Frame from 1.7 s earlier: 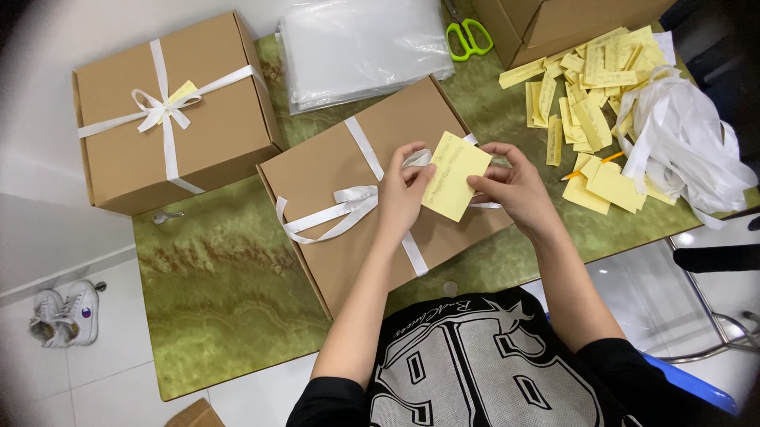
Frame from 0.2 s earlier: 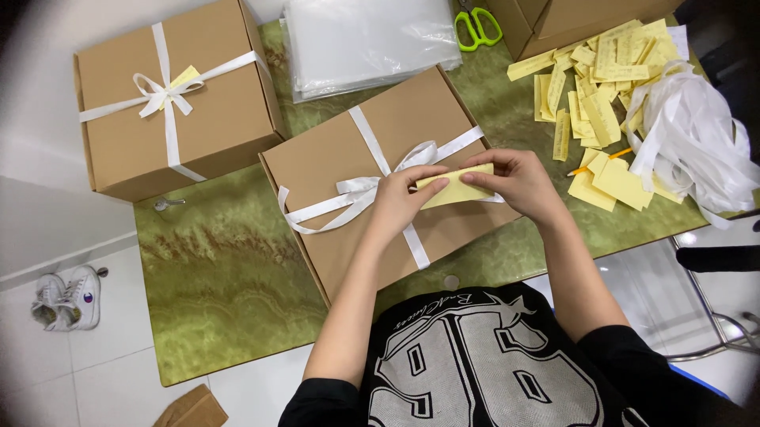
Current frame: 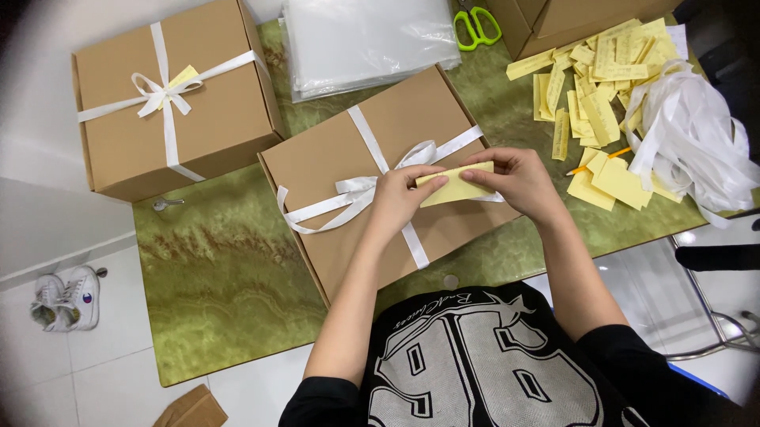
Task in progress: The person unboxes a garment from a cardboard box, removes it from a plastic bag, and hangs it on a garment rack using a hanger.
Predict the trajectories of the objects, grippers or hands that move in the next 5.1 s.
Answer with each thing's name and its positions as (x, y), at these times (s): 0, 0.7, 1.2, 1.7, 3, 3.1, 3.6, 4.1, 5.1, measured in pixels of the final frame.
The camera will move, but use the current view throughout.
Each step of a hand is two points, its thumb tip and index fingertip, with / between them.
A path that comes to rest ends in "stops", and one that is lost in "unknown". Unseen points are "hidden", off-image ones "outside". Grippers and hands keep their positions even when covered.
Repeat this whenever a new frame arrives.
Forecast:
yellow paper note: (455, 185) (452, 193) (478, 215) (552, 213) (658, 167) (643, 174) (657, 178) stops
white ribbon: (370, 186) (370, 186) (370, 186) (370, 186) (370, 186) (370, 186) (370, 186) (388, 183) (385, 189)
left hand: (445, 181)/(446, 167) (442, 184)/(441, 179) (469, 202)/(469, 200) (548, 196)/(546, 194) (634, 167)/(605, 137) (626, 155)/(601, 133) (504, 142)/(501, 137) (372, 216)/(362, 209) (266, 273)/(265, 275)
right hand: (463, 178)/(464, 163) (465, 185)/(463, 176) (472, 200)/(469, 192) (554, 201)/(554, 195) (701, 165)/(700, 165) (684, 174)/(699, 166) (585, 149)/(583, 143) (432, 192)/(435, 177) (433, 189)/(439, 184)

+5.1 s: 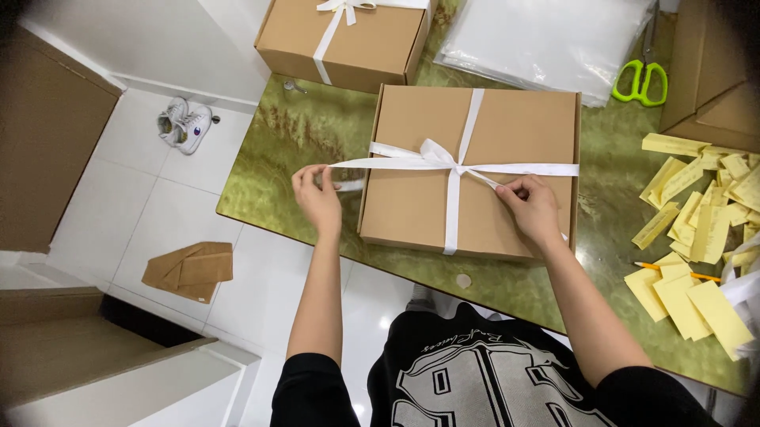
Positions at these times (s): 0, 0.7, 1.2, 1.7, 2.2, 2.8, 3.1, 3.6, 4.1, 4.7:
white ribbon: (457, 168) (468, 161) (496, 158) (478, 158) (446, 153) (459, 161) (524, 177) (692, 292) (715, 371) (610, 260)
left hand: (328, 170)/(326, 171) (397, 142)/(400, 133) (493, 122)/(485, 111) (510, 82)/(519, 77) (298, 3)/outside (488, 170)/(486, 186) (584, 224)/(590, 218) (713, 225)/(707, 228) (635, 375)/(682, 350) (631, 302)/(615, 297)
right hand: (496, 190)/(504, 191) (634, 199)/(635, 201) (612, 230)/(627, 217) (498, 211)/(500, 200) (435, 179)/(450, 172) (475, 185)/(480, 183) (551, 230)/(554, 227) (704, 374)/(702, 363) outside (615, 222)/(633, 199)

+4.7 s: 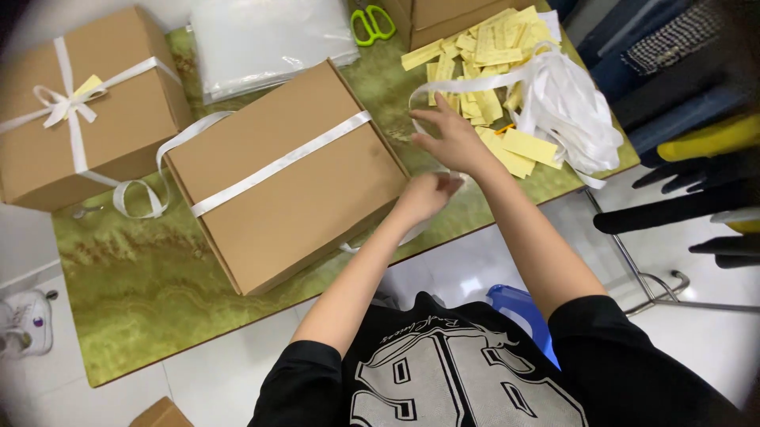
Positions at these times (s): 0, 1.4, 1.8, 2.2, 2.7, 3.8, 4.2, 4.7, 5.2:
white ribbon: (433, 166) (294, 137) (301, 138) (343, 137) (279, 213) (260, 248) (275, 284) (342, 277) (377, 276)
brown cardboard box: (286, 174) (305, 157) (319, 155) (364, 194) (396, 197) (318, 111) (286, 135) (274, 161) (274, 161)
left hand: (464, 185)/(458, 188) (261, 251)/(235, 250) (282, 231)/(248, 214) (343, 159)/(327, 155) (221, 141)/(221, 145) (246, 215)/(229, 211) (275, 255)/(275, 259) (326, 272)/(330, 282) (331, 264)/(335, 256)
right hand: (410, 139)/(410, 114) (382, 165)/(396, 178) (362, 171)/(375, 180) (428, 170)/(430, 175) (460, 155)/(457, 163) (375, 133)/(375, 136) (335, 172)/(352, 181) (397, 177)/(400, 163) (390, 266)/(389, 256)

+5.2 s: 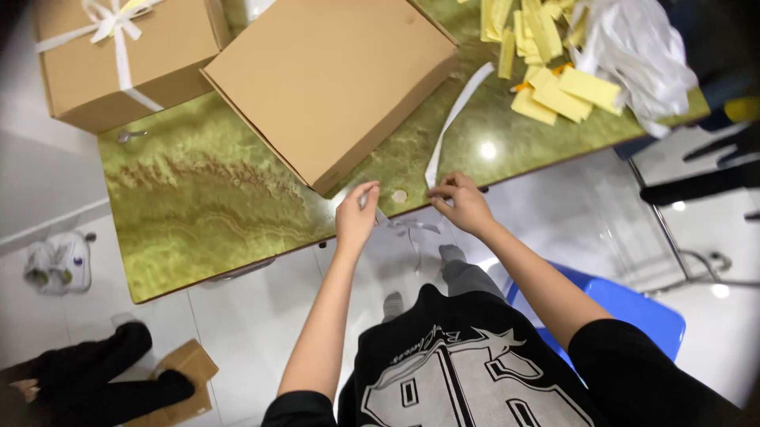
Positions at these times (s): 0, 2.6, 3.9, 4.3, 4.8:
white ribbon: (416, 216) (483, 220) (485, 245) (481, 229) (506, 239)
left hand: (375, 190)/(378, 185) (469, 227)/(473, 207) (518, 286)/(543, 288) (507, 197)/(537, 197) (462, 177)/(487, 178)
right hand: (432, 203)/(431, 194) (545, 220)/(554, 243) (558, 237)/(523, 187) (511, 288)/(478, 289) (562, 337)/(540, 327)

